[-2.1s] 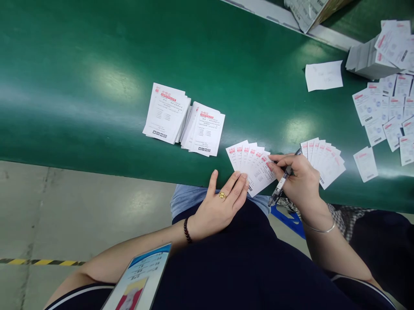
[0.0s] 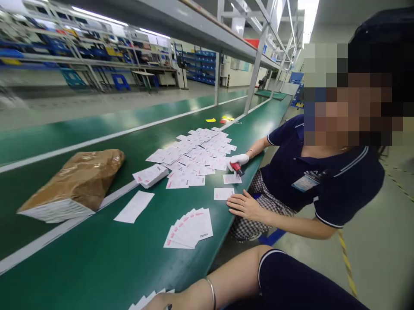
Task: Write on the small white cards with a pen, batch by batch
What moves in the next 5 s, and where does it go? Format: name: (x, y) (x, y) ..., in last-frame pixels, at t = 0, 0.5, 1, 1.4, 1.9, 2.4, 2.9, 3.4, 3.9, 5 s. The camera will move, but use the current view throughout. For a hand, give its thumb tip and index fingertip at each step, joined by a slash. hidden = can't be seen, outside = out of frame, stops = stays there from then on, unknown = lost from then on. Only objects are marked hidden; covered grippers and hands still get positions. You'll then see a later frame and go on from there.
clear pen with black grip: hidden hidden (154, 291) outside outside outside outside outside outside outside
first batch of small white cards: (150, 301) (167, 294) outside outside outside outside outside outside outside outside
right hand: (247, 196)/(232, 204) (225, 204)/(220, 209) outside outside outside outside outside outside outside outside

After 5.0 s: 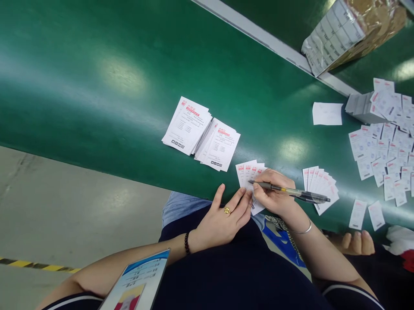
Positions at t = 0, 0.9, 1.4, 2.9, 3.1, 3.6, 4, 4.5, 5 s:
clear pen with black grip: (289, 191) (288, 193) (303, 191) (291, 194) (295, 190) (296, 195) (295, 195) (294, 196) (303, 190)
right hand: (255, 184)/(256, 186) (255, 184)/(255, 186) (262, 184)/(263, 187) (258, 186)/(258, 187) (261, 184)/(262, 187) (263, 186)/(264, 189) (262, 185)/(263, 189) (263, 186)/(263, 189) (268, 184)/(269, 187)

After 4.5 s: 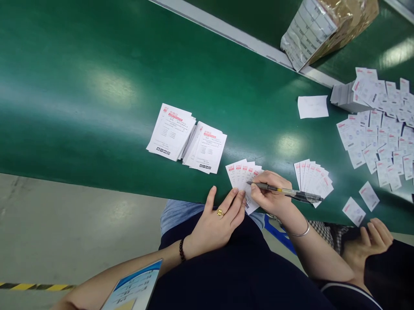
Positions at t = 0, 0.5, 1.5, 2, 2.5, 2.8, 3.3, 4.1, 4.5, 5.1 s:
clear pen with black grip: (285, 191) (293, 184) (288, 194) (288, 195) (305, 204) (293, 199) (292, 199) (294, 199) (297, 204) (294, 203)
right hand: (254, 184)/(255, 187) (259, 182)/(260, 185) (257, 186)/(257, 189) (256, 186)/(257, 189) (264, 191)/(265, 192) (261, 189)/(261, 191) (260, 188)/(260, 191) (261, 189)/(262, 191) (264, 192)/(265, 194) (264, 191)/(264, 195)

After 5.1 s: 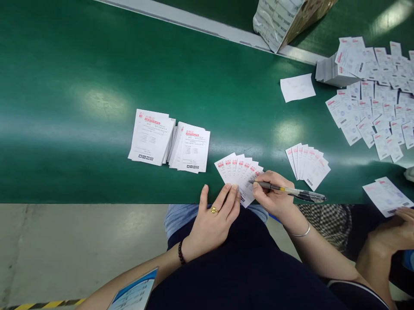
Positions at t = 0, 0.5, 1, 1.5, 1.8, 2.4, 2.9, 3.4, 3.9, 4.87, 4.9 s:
clear pen with black grip: (287, 190) (287, 191) (292, 188) (293, 205) (262, 186) (251, 188) (254, 204) (322, 232) (408, 296) (372, 234) (369, 232)
first batch of small white cards: (240, 176) (240, 176) (240, 176) (242, 177) (240, 177) (235, 183) (238, 199) (254, 210) (374, 197) (359, 175) (359, 175)
left hand: (229, 210)/(241, 195) (229, 211)/(241, 196) (228, 210)/(240, 196) (227, 210)/(241, 195) (229, 210)/(241, 195) (233, 207)/(241, 199) (237, 217)/(242, 217) (244, 224)/(253, 220) (370, 211)/(371, 213) (356, 187)/(348, 190) (355, 187)/(348, 190)
right hand: (257, 182)/(257, 186) (256, 183)/(257, 186) (258, 183)/(259, 185) (272, 184)/(268, 173) (249, 172)/(242, 166) (241, 177)/(230, 170) (243, 193)/(233, 185) (309, 202)/(300, 192) (405, 263)/outside (379, 222)/(391, 220) (377, 220)/(389, 217)

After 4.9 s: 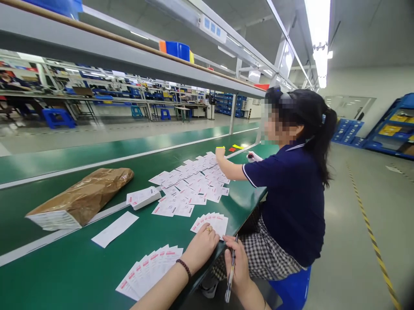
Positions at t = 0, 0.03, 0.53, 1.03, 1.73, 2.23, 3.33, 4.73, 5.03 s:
clear pen with black grip: (232, 270) (231, 269) (229, 278) outside outside outside outside outside outside
left hand: (214, 236)/(214, 242) (214, 236)/(214, 242) (215, 236)/(214, 240) outside unknown
right hand: (229, 252)/(226, 245) (228, 251)/(225, 244) (225, 260)/(220, 253) outside outside unknown

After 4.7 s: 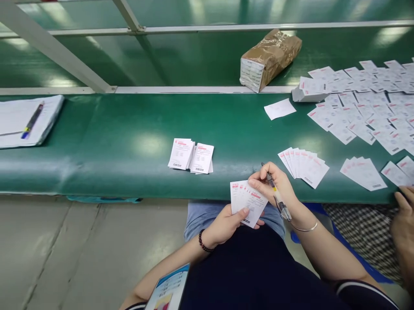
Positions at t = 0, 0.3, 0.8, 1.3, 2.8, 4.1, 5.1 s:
second batch of small white cards: (248, 202) (240, 199) (237, 197) (238, 195) (236, 194) stops
left hand: (252, 208)/(259, 206) (246, 205)/(254, 201) (244, 203)/(249, 197) (245, 201)/(249, 193) (242, 202)/(244, 187) (242, 199)/(244, 186) (241, 197)/(244, 184)
right hand: (249, 181)/(263, 179) (245, 186)/(259, 178) (247, 184)/(261, 178) (251, 183)/(264, 178) (255, 189)/(269, 185) (254, 186)/(268, 183) (253, 186)/(267, 182)

